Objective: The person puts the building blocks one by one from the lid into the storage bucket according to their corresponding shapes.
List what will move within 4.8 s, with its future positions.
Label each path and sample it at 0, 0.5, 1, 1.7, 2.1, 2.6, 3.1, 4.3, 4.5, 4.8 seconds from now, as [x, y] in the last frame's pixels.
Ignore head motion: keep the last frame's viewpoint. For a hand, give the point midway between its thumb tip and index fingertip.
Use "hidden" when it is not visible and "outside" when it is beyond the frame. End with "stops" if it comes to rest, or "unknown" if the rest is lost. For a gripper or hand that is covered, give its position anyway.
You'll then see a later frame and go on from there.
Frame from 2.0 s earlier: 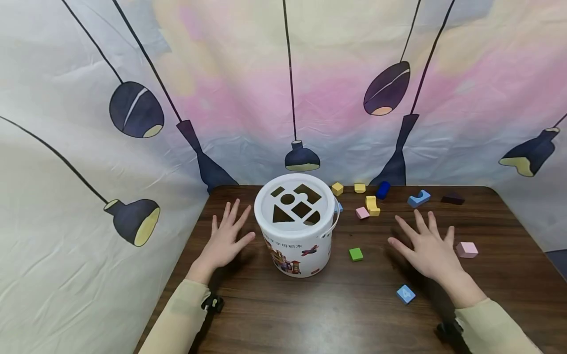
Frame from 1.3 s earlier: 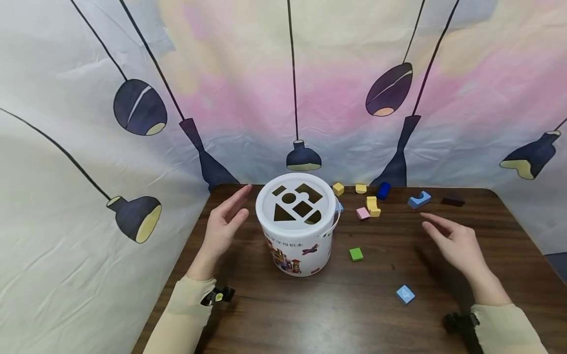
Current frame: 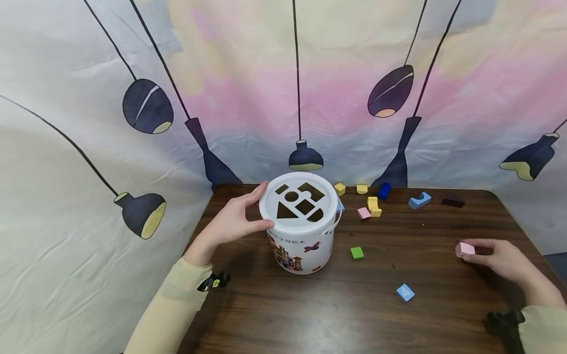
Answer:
pink cube block: [465, 251] [465, 250] [465, 250] [464, 250] [461, 244] [426, 216] [373, 195] [303, 199] [304, 202] [305, 205]
right hand: [459, 250] [460, 250] [460, 249] [462, 249] [460, 244] [421, 215] [368, 195] [297, 198] [298, 201] [297, 204]

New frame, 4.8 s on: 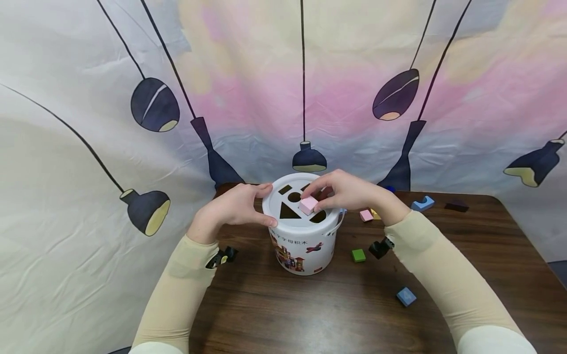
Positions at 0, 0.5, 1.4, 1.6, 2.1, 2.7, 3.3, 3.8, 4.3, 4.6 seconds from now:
light blue flat square block: [406, 297] [406, 297] [406, 297] [406, 297] [406, 297] [406, 297] [404, 295] [400, 290] [394, 277] [396, 269]
right hand: [301, 204] [300, 206] [310, 198] [330, 194] [365, 237] [390, 288] [396, 299] [394, 294] [389, 278] [388, 270]

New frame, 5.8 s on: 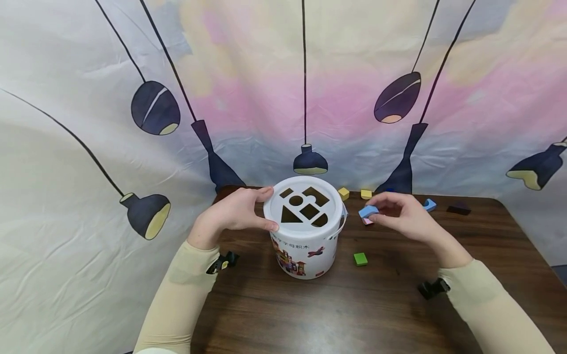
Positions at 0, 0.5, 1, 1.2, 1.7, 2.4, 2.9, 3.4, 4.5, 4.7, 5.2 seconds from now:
light blue flat square block: [369, 211] [339, 197] [312, 192] [306, 192] [297, 189] [289, 188] [286, 191] [286, 191] hidden hidden hidden
right hand: [363, 213] [333, 199] [306, 191] [299, 192] [290, 188] [282, 189] [278, 191] [279, 192] [282, 191] [283, 192] [293, 192]

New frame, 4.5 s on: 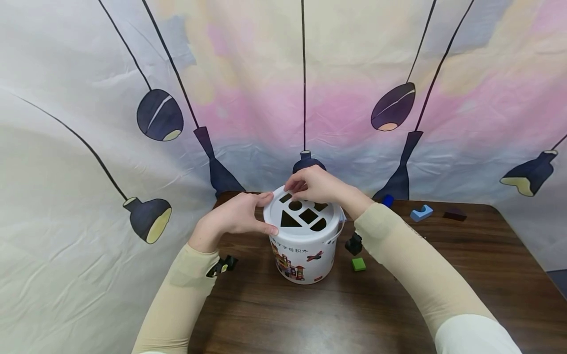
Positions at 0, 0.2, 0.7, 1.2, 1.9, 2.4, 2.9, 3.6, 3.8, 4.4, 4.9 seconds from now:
right hand: [281, 196] [283, 196] [292, 196] [313, 192] [349, 193] [367, 203] [371, 211] [371, 216] stops

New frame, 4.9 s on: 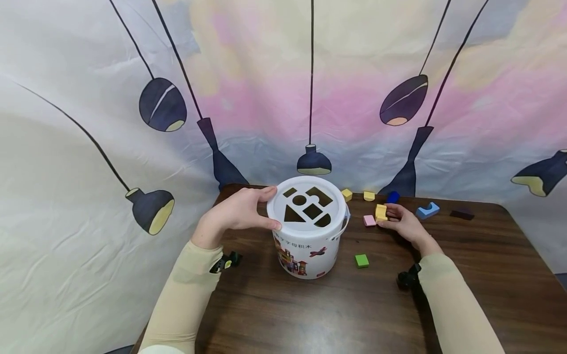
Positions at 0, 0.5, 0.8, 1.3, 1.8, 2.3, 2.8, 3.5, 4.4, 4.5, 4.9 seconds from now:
yellow arch block: [381, 213] [385, 211] [387, 212] [387, 211] [384, 209] [375, 205] [372, 199] [356, 187] [325, 189] [323, 191] [320, 192]
right hand: [376, 213] [382, 210] [383, 210] [383, 208] [381, 206] [371, 204] [368, 197] [350, 186] [314, 190] [312, 191] [310, 193]

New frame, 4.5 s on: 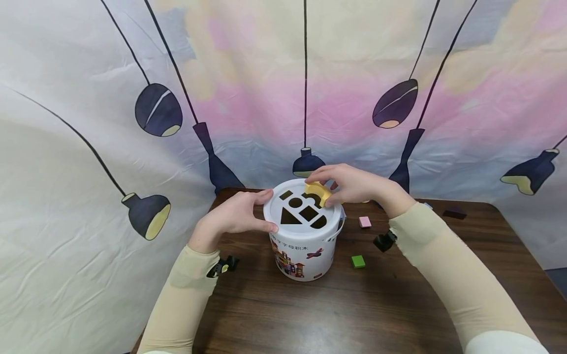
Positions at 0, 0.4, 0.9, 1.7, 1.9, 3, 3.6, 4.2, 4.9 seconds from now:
right hand: [308, 193] [306, 195] [305, 198] [305, 196] [306, 195] [345, 201] [345, 257] stops

